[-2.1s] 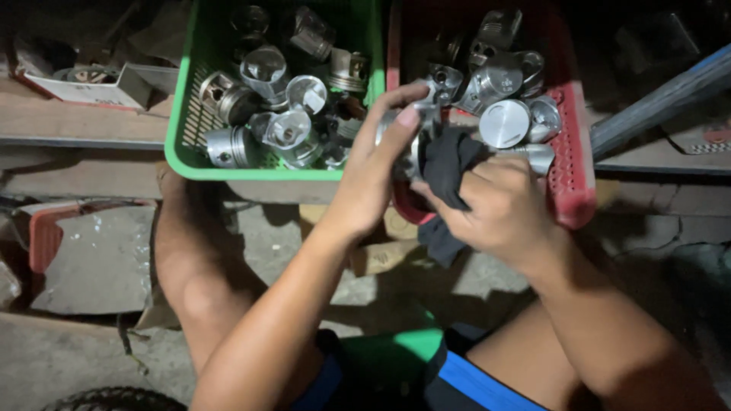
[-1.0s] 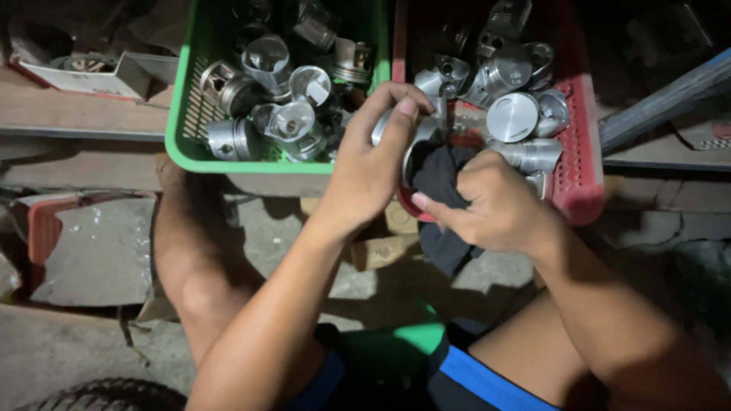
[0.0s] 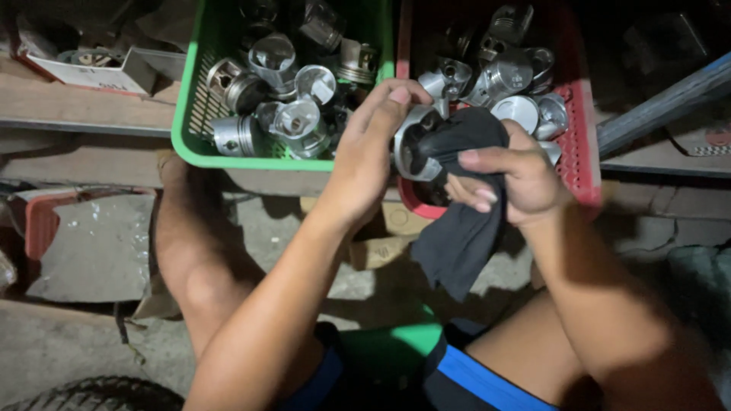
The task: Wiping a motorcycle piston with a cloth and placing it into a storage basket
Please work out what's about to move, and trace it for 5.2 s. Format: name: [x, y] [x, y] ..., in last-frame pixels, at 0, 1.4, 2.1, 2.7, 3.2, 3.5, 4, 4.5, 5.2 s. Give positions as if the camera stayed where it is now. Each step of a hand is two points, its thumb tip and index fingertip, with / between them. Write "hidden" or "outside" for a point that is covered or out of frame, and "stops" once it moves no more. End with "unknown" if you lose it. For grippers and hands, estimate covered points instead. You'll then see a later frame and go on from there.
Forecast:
silver piston: [418, 142] [416, 153] [415, 148] [430, 157] [431, 160] [427, 154] [432, 161] [419, 146] [416, 157]
dark cloth: [466, 211] [471, 180] [445, 205] [450, 205] [444, 206] [448, 207] [448, 223] [448, 205] [451, 196]
left hand: [399, 91]/[431, 99] [404, 114]/[438, 119] [413, 108]/[429, 110] [428, 120]/[444, 123] [428, 127]/[445, 129] [421, 118]/[443, 118] [429, 129]/[451, 127] [416, 109]/[440, 110] [419, 124]/[429, 122]
right hand: [467, 158]/[466, 173] [468, 181]/[471, 171] [429, 210]/[469, 205] [425, 205]/[458, 200] [427, 216]/[460, 210] [422, 201]/[462, 200] [434, 215]/[461, 214] [422, 195]/[461, 198] [433, 187]/[472, 191]

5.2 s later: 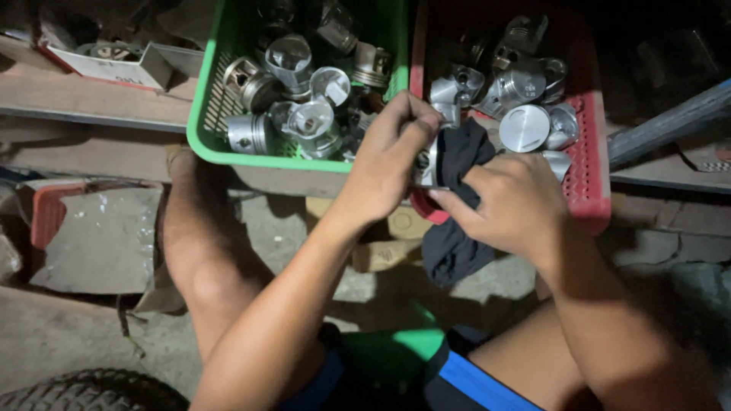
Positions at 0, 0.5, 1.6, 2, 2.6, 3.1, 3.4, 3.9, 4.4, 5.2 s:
silver piston: [427, 160] [443, 169] [442, 150] [376, 184] [352, 157] [317, 155] [301, 148] [304, 154] [352, 103] [389, 26]
dark cloth: [459, 200] [459, 208] [445, 222] [424, 205] [414, 204] [368, 199] [354, 184] [344, 223] [373, 199] [413, 134]
green plastic basket: [302, 82] [302, 82] [302, 82] [302, 82] [302, 82] [302, 82] [302, 82] [302, 82] [302, 82] [285, 85]
left hand: [432, 127]/[441, 126] [449, 136]/[458, 141] [463, 170]/[461, 98] [379, 207]/[377, 140] [337, 168]/[358, 117] [286, 141]/[315, 97] [325, 166]/[301, 105] [321, 170]/[317, 138] [338, 177]/[319, 149] [306, 202]/[288, 181]
right hand: [442, 190]/[481, 195] [442, 211]/[493, 217] [450, 189]/[462, 180] [401, 217]/[441, 217] [417, 155]/[403, 155] [361, 152]/[368, 136] [348, 146]/[354, 125] [334, 168]/[333, 120] [377, 99]/[377, 92] [420, 13]/[409, 35]

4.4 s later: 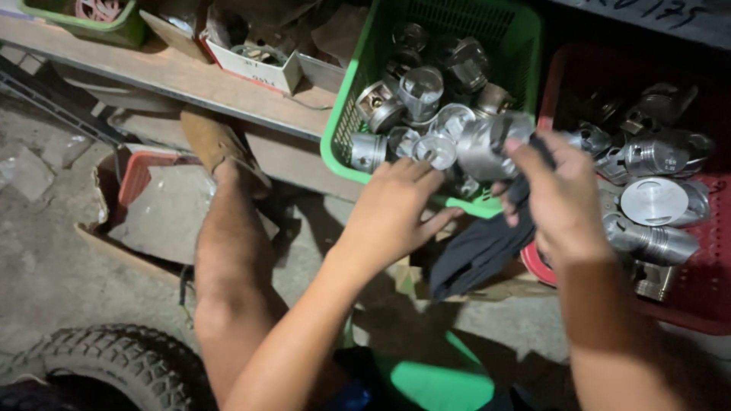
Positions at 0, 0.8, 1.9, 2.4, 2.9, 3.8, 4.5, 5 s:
silver piston: [493, 146] [542, 75] [465, 81] stops
dark cloth: [485, 242] [528, 182] [518, 169] [493, 295] [660, 263] [648, 270] stops
green plastic basket: [434, 100] [421, 114] [415, 112] [428, 108] [428, 110] [426, 112] [422, 166] [411, 212]
left hand: [453, 213]/[441, 181] [418, 231]/[402, 205] [420, 233]/[404, 206] [472, 284]/[465, 247] [465, 258]/[463, 248] [405, 226]/[392, 193] [428, 264]/[414, 275] [403, 304]/[391, 347]
right hand: [514, 144]/[506, 135] [569, 65]/[547, 84] [505, 71]/[511, 73] [623, 180]/[598, 161] [720, 225]/[725, 232] [437, 255]/[447, 215] [460, 298]/[463, 290] [447, 354]/[450, 353]

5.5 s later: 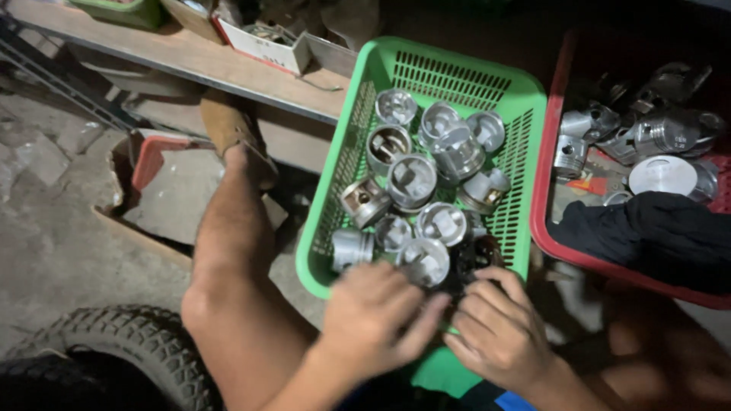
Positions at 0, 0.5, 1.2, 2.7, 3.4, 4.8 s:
silver piston: [457, 152] [457, 152] [457, 152] [455, 160] [446, 87] [432, 81]
green plastic basket: [425, 183] [434, 183] [428, 188] [422, 205] stops
silver piston: [411, 180] [411, 180] [411, 180] [420, 190] [404, 92] [387, 81]
silver piston: [441, 225] [441, 225] [441, 225] [441, 225] [441, 225] [444, 240]
left hand: [440, 293]/[416, 307] [446, 243]/[430, 251] [421, 229]/[410, 222] [397, 222]/[408, 168] [391, 128]/[388, 80] [433, 274]/[399, 246]
right hand: [445, 321]/[457, 327] [459, 307]/[459, 310] [437, 322]/[435, 315] [460, 194]/[452, 172] [444, 120]/[447, 111] [464, 270]/[436, 230]

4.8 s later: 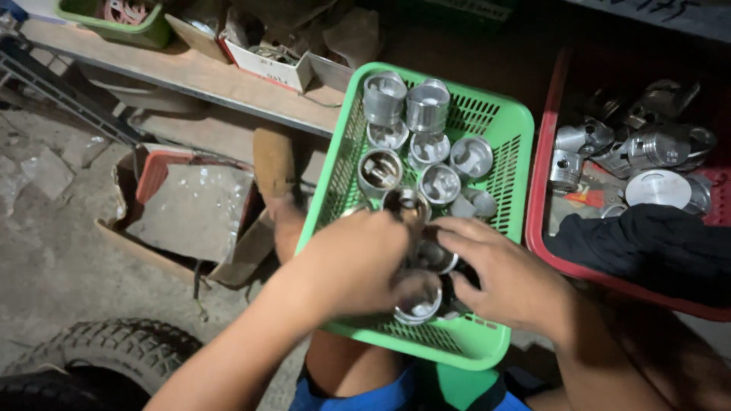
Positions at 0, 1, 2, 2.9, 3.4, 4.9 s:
silver piston: [435, 253] [497, 118] [495, 129] [462, 128] stops
tarnished silver piston: [473, 205] [473, 205] [473, 205] [465, 208] [457, 207] [426, 141]
left hand: [427, 286]/[394, 258] [453, 160]/[445, 109] [450, 123]/[460, 104] [391, 230]/[394, 221] [393, 226]/[400, 222] [359, 193]/[367, 173]
right hand: [458, 282]/[430, 242] [490, 144]/[498, 101] [498, 140]/[504, 99] [467, 230]/[472, 217] [463, 221]/[469, 208] [427, 216]/[422, 198]

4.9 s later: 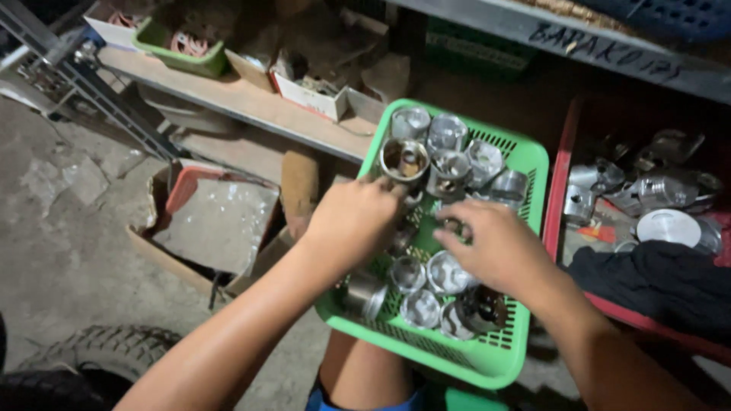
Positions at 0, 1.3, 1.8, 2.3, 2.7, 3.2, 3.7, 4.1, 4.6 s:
silver piston: [449, 272] [497, 223] [489, 223] [491, 221] [483, 225] [487, 234] stops
grooved silver piston: [363, 296] [363, 296] [363, 296] [363, 296] [363, 296] hidden hidden hidden [409, 250]
blackened piston: [482, 308] [482, 308] [482, 308] [482, 308] [482, 308] [482, 308] [482, 308] [475, 308] [487, 221]
left hand: [384, 214]/[392, 197] [401, 235]/[409, 233] [409, 231]/[415, 236] [404, 230]/[407, 230] [407, 230]/[414, 229] [387, 283]/[375, 268] [378, 285]/[371, 269] [396, 245]/[385, 245] [408, 212]/[422, 230]
right hand: [446, 239]/[441, 222] [518, 221]/[527, 217] [504, 216]/[513, 206] [482, 240]/[489, 231] [466, 248]/[473, 239] [435, 285]/[440, 269] [450, 278]/[446, 269] [485, 331]/[464, 287] [480, 244]/[479, 199]

